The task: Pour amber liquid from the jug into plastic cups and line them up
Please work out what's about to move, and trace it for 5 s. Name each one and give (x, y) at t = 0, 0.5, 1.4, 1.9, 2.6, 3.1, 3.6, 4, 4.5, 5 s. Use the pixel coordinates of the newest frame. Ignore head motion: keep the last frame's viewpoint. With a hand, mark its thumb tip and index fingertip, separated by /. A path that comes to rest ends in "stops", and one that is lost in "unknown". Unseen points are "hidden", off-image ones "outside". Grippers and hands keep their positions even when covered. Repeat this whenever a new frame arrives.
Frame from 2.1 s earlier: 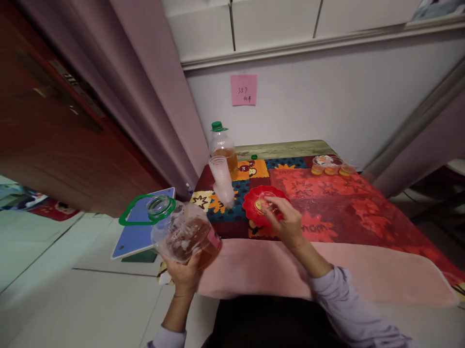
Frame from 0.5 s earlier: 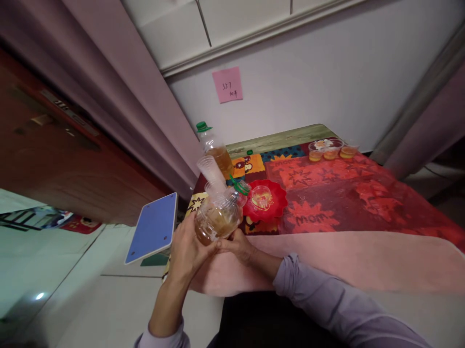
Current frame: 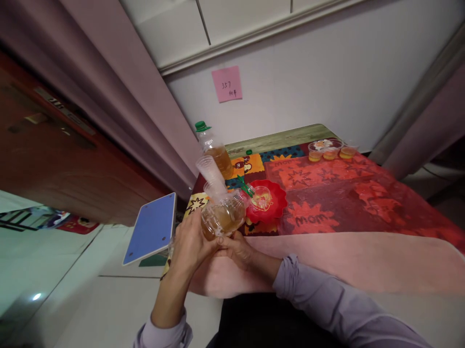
left hand: (218, 235)/(207, 211) (219, 233)/(208, 213) (221, 230)/(210, 213) (221, 230)/(211, 211) (221, 229)/(211, 209) (222, 228)/(212, 207) (222, 227)/(212, 204) stops
right hand: (215, 241)/(214, 225) (219, 238)/(215, 226) (220, 237)/(216, 225) (221, 235)/(216, 226) (221, 235)/(216, 225) (222, 233)/(217, 225) stops

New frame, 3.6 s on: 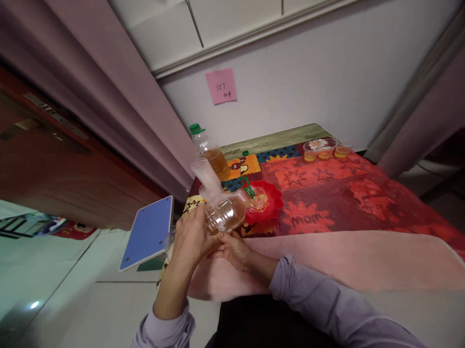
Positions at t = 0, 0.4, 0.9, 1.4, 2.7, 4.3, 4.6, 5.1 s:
open clear jug with green handle: (225, 214) (225, 213) (225, 213) (225, 213) (225, 213) (221, 214) (204, 222) (159, 246)
left hand: (217, 230)/(208, 207) (217, 229)/(208, 208) (217, 229)/(208, 206) (217, 229)/(208, 206) (217, 230)/(208, 208) (220, 236)/(200, 207) (211, 245)/(177, 221) (180, 252)/(154, 249)
right hand: (218, 234)/(213, 227) (218, 235)/(213, 226) (218, 234)/(212, 226) (217, 234)/(212, 226) (217, 235)/(212, 227) (211, 242)/(213, 224) (206, 257)/(209, 229) (203, 259)/(205, 241)

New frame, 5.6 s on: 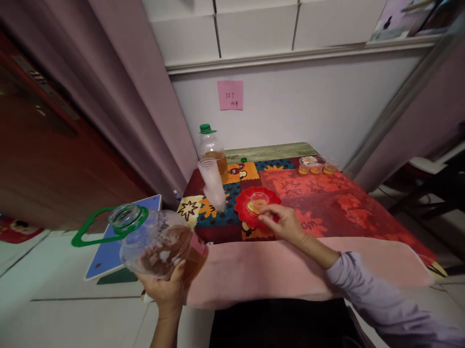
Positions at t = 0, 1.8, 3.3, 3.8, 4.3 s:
clear plastic cup: (257, 204) (292, 168) stops
clear plastic cup: hidden hidden (219, 199) (246, 181) (258, 202)
right hand: (259, 217)/(258, 215) (280, 162)/(288, 158) (219, 196)/(218, 193) (252, 189)/(249, 189) (265, 205)/(260, 201)

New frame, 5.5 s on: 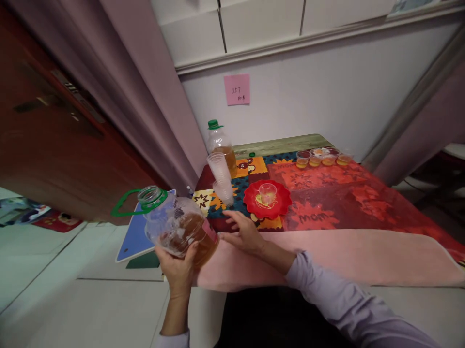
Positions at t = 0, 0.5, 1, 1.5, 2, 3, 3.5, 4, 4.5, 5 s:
open clear jug with green handle: (180, 228) (199, 216) (227, 206) (233, 205) (235, 205) (238, 204) stops
left hand: (196, 239)/(168, 233) (209, 234)/(181, 217) (232, 228)/(204, 207) (235, 225)/(210, 201) (233, 225)/(214, 201) (229, 224)/(220, 198) (230, 223)/(223, 197) stops
right hand: (219, 236)/(221, 213) (218, 246)/(221, 213) (226, 242)/(225, 213) (231, 233)/(226, 209) (231, 230)/(226, 213) (232, 228)/(229, 213) (233, 227)/(229, 213) (233, 226)/(229, 214) stops

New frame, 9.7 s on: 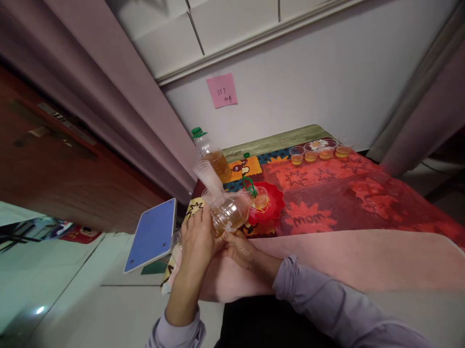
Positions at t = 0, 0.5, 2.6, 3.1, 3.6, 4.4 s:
open clear jug with green handle: (229, 214) (228, 213) hidden hidden hidden (175, 246)
clear plastic cup: (259, 199) (259, 199) (274, 156) (282, 160) stops
right hand: (221, 236)/(217, 226) (221, 235)/(217, 225) (270, 157)/(277, 149) (277, 157)/(286, 152) (244, 166)/(246, 163) (214, 201)/(214, 203)

